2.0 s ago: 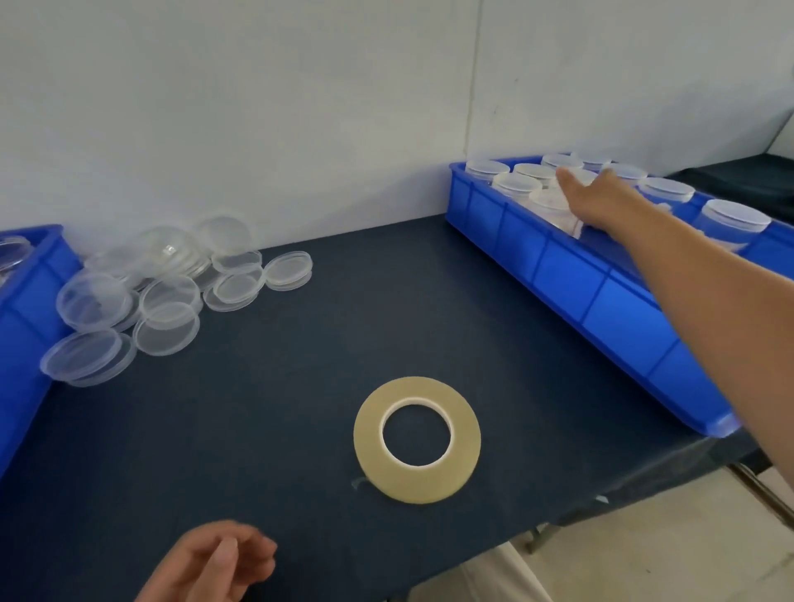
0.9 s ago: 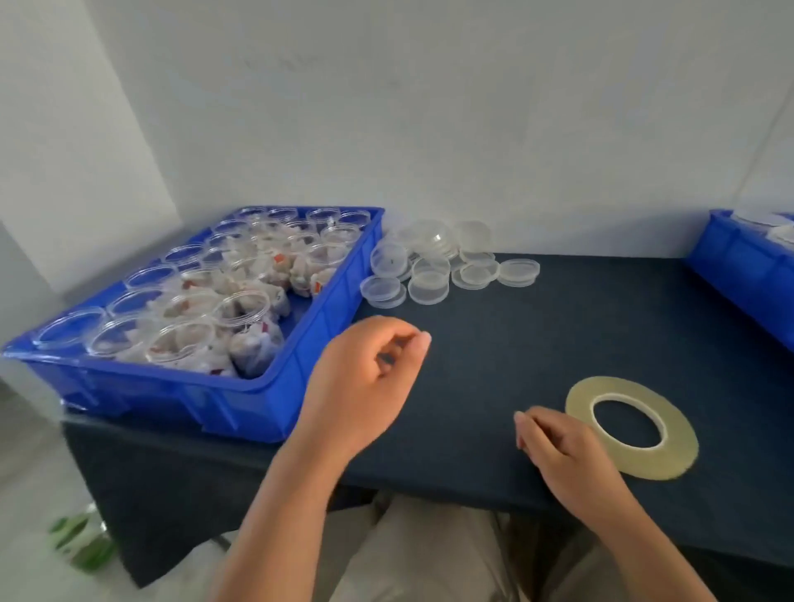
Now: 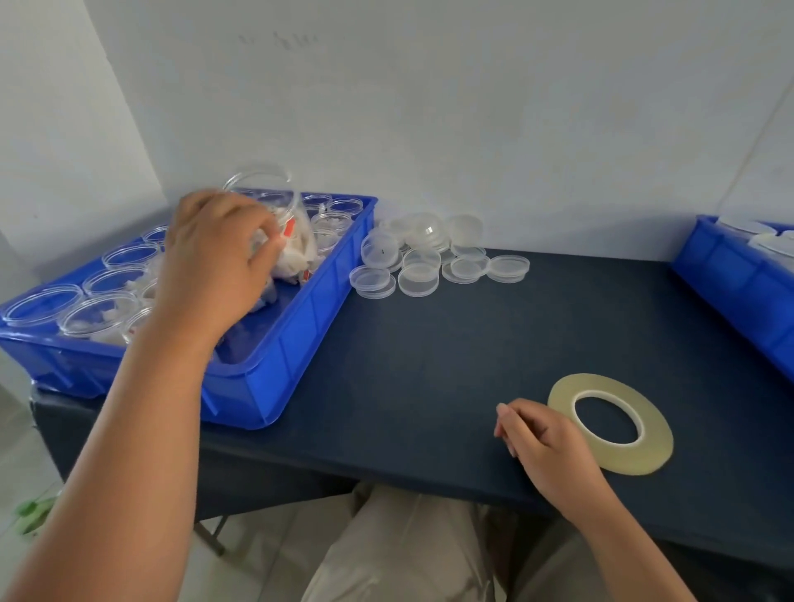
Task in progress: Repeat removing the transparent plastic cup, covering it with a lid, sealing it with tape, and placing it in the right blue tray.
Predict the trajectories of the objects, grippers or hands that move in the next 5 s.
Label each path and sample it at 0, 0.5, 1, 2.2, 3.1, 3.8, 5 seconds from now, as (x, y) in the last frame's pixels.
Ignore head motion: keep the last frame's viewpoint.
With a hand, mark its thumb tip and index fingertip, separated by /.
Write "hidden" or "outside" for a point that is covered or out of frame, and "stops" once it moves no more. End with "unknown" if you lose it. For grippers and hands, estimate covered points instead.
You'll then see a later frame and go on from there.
clear plastic cup of tea bags: (273, 223) (503, 384) (504, 384) (505, 383) (511, 399) hidden (510, 401)
translucent round plastic lid: (418, 281) (418, 281) (421, 280) (394, 355) (507, 360) (502, 355) (516, 373)
left hand: (276, 241)/(270, 240) (501, 402)/(505, 379) (434, 299)/(422, 281) (380, 335)/(390, 327) (567, 400)/(553, 358) (556, 381)/(529, 354) (602, 416)/(527, 322)
right hand: (500, 409)/(501, 439) (474, 426)/(515, 359) (476, 416)/(519, 364) (475, 415)/(525, 365) (474, 414)/(509, 368) (483, 413)/(487, 381) (467, 425)/(497, 368)

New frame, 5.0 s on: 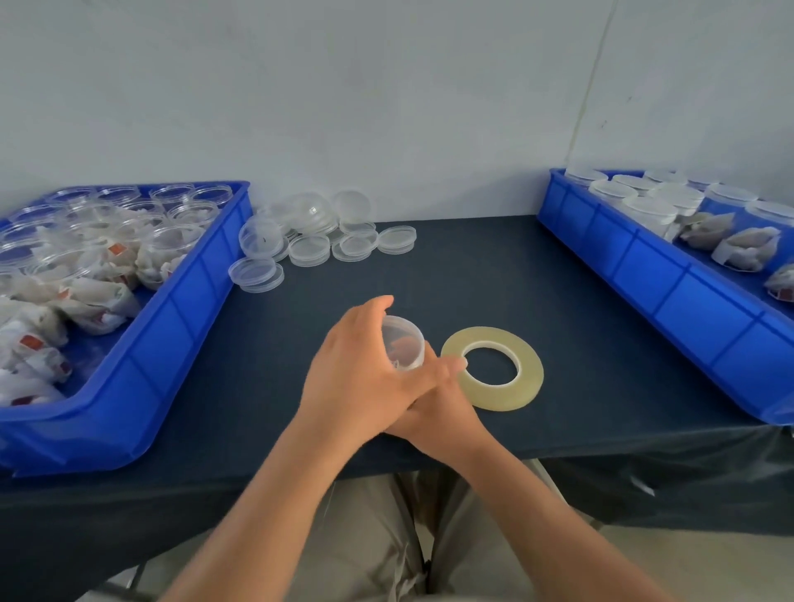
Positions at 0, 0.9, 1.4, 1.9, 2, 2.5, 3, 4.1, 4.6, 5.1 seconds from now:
yellowish tape roll: (493, 367) (493, 367) (493, 367) (493, 367) (485, 364) (486, 395) (504, 346) (483, 378) (485, 378) (486, 370)
clear plastic cup of tea bags: (397, 370) (390, 372) (388, 382) (389, 384) (389, 384) (393, 377) (394, 371) (394, 371) (389, 365) (415, 401)
translucent round plastic lid: (392, 343) (391, 343) (390, 345) (390, 348) (389, 348) (391, 340) (391, 334) (391, 334) (388, 330) (420, 349)
left hand: (464, 367)/(397, 291) (437, 361)/(379, 293) (421, 369)/(397, 322) (420, 374)/(394, 326) (420, 376)/(394, 324) (417, 369)/(403, 312) (448, 345)/(432, 277) (400, 374)/(405, 381) (420, 369)/(361, 313) (419, 361)/(404, 312)
right hand: (356, 404)/(379, 341) (362, 410)/(380, 353) (361, 407)/(385, 346) (402, 418)/(420, 327) (452, 384)/(468, 335) (454, 439)/(474, 421) (468, 399)/(493, 373) (446, 415)/(432, 398) (464, 385)/(460, 411) (461, 376)/(459, 403)

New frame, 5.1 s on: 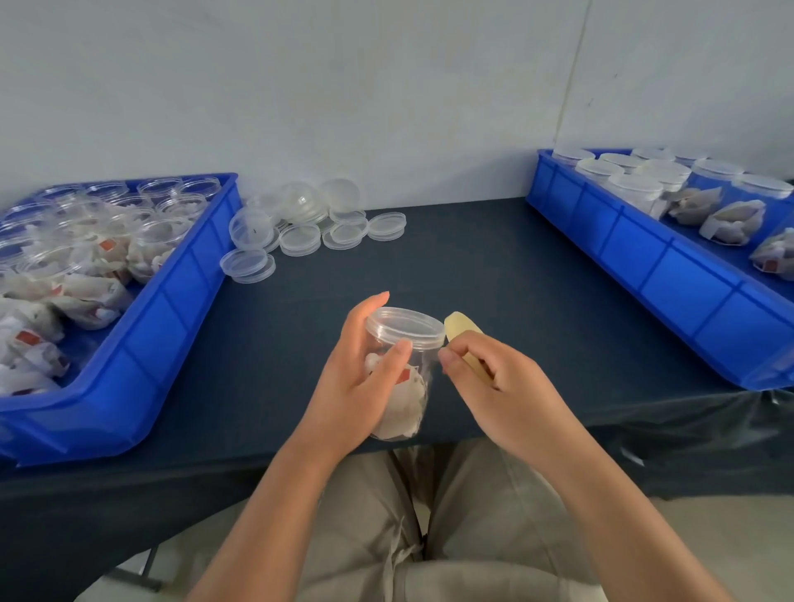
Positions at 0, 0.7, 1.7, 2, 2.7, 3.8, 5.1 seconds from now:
yellowish tape roll: (469, 345) (468, 346) (475, 366) (471, 358) (448, 367) (486, 364) (479, 355)
clear plastic cup of tea bags: (401, 377) (400, 376) (383, 420) (394, 407) (382, 386) (412, 393) (396, 397)
translucent round plastic lid: (404, 328) (405, 328) (399, 351) (408, 343) (388, 336) (423, 345) (405, 337)
left hand: (404, 340)/(389, 293) (435, 350)/(388, 295) (378, 344)/(420, 359) (379, 333)/(407, 342) (406, 347)/(372, 309) (387, 332)/(407, 319) (364, 314)/(386, 311)
right hand: (445, 352)/(444, 379) (447, 353)/(447, 377) (458, 358)/(442, 348) (456, 351)/(434, 340) (443, 369)/(435, 335) (451, 363)/(441, 338) (448, 353)/(431, 331)

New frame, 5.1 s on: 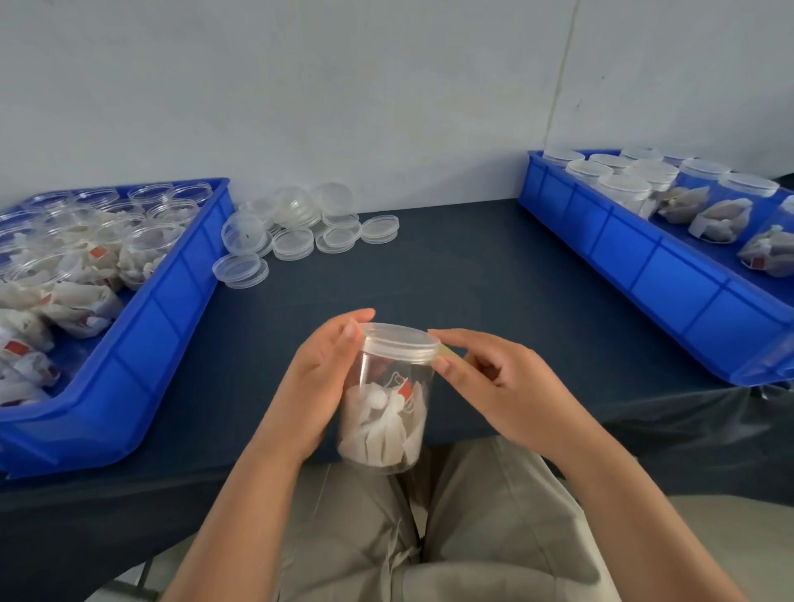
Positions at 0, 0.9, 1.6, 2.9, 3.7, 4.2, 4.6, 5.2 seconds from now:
yellowish tape roll: (469, 357) (466, 358) (481, 346) (459, 365) (440, 353) (473, 335) (472, 341) (472, 341)
clear plastic cup of tea bags: (388, 401) (374, 390) (380, 392) (387, 386) (355, 362) (381, 404) (390, 421) (405, 437)
translucent round plastic lid: (397, 340) (373, 344) (382, 350) (386, 351) (351, 342) (362, 352) (364, 358) (385, 370)
left hand: (355, 318)/(378, 315) (394, 366)/(374, 319) (409, 392)/(387, 325) (419, 381)/(406, 315) (373, 368)/(364, 315) (401, 378)/(371, 298) (377, 343)/(366, 301) (379, 331)/(387, 310)
right hand: (440, 356)/(423, 334) (445, 373)/(439, 345) (442, 361)/(429, 365) (446, 376)/(422, 370) (403, 346)/(395, 350) (428, 346)/(417, 321) (414, 341)/(392, 326) (427, 358)/(398, 333)

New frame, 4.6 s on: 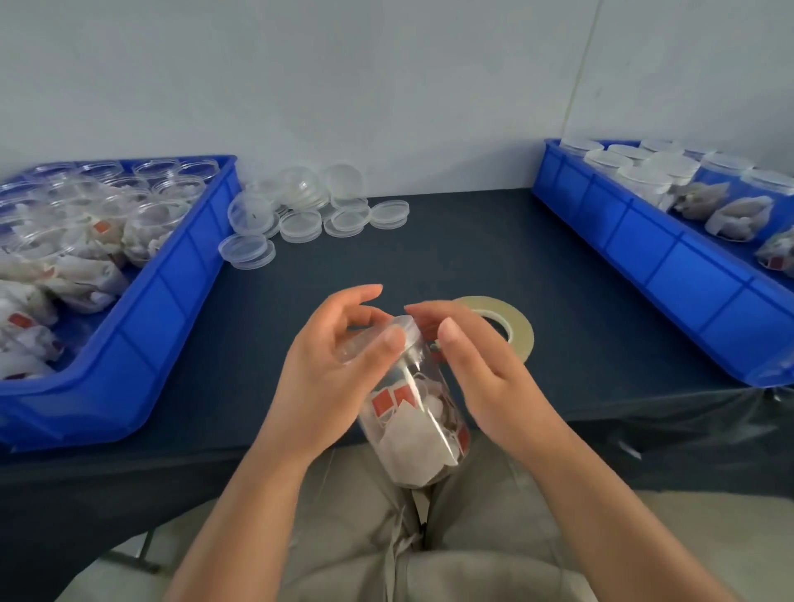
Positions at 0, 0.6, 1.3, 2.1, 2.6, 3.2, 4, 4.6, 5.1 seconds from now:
clear plastic cup of tea bags: (404, 410) (417, 426) (424, 419) (695, 217) (693, 218) (637, 194) stops
translucent round plastic lid: (380, 344) (400, 357) (428, 365) (694, 196) (696, 195) hidden hidden hidden (639, 178)
clear plastic cup of tea bags: (154, 232) (154, 232) (154, 232) (154, 232) (154, 232) (154, 232) (160, 233) (137, 186) (399, 337)
left hand: (396, 329)/(382, 286) (400, 316)/(404, 296) (380, 305)/(411, 281) (343, 320)/(353, 307) (346, 330)/(358, 318) (357, 325)/(365, 326) (121, 242)/(129, 205) (134, 184)/(117, 190) (379, 358)/(350, 342)
right hand: (433, 328)/(408, 313) (444, 346)/(413, 320) (410, 422)/(405, 324) (669, 201)/(690, 202) (643, 185)/(682, 205) (615, 121)/(596, 134) (372, 363)/(404, 397) (374, 360)/(396, 396) (352, 387)/(382, 310)

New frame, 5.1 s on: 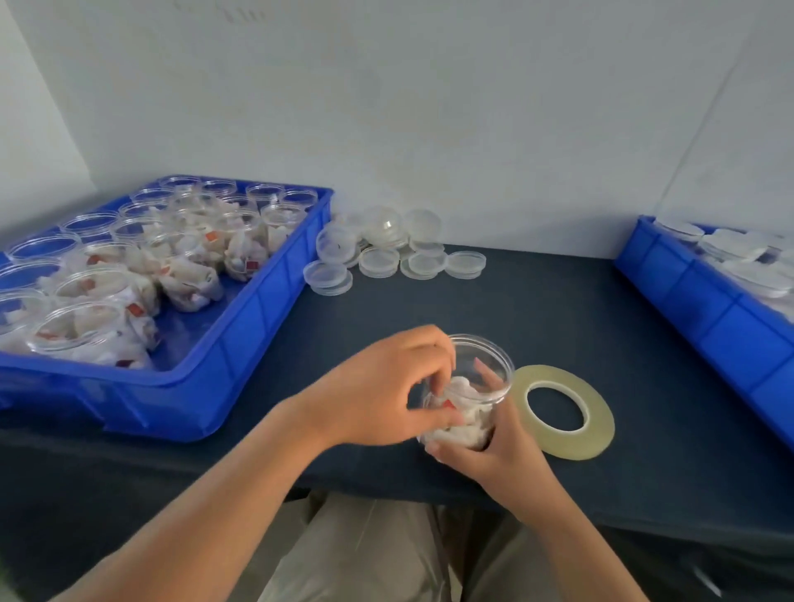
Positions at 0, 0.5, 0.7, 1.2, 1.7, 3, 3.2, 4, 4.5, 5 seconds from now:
clear plastic cup of tea bags: (468, 393) (457, 395) (458, 394) (458, 393) (457, 395) (456, 413) (453, 410) (453, 416) (464, 422) (454, 425)
translucent round plastic lid: (325, 274) (333, 276) (331, 277) (371, 299) (366, 399) (464, 380) (461, 370) (466, 376) (472, 380) (469, 386)
left hand: (461, 419)/(435, 396) (330, 285)/(332, 275) (321, 296)/(324, 277) (361, 281)/(367, 265) (402, 413)/(386, 363) (526, 418)/(504, 409) (494, 410)/(512, 362) (505, 393)/(498, 386) (515, 382)/(506, 382) (499, 405)/(511, 406)
right hand: (425, 441)/(462, 365) (420, 446)/(465, 365) (423, 446)/(466, 368) (425, 442)/(467, 366) (424, 445)/(464, 370) (423, 442)/(448, 382) (426, 439)/(452, 382) (419, 445)/(437, 407) (429, 450)/(440, 408) (432, 438)/(448, 386)

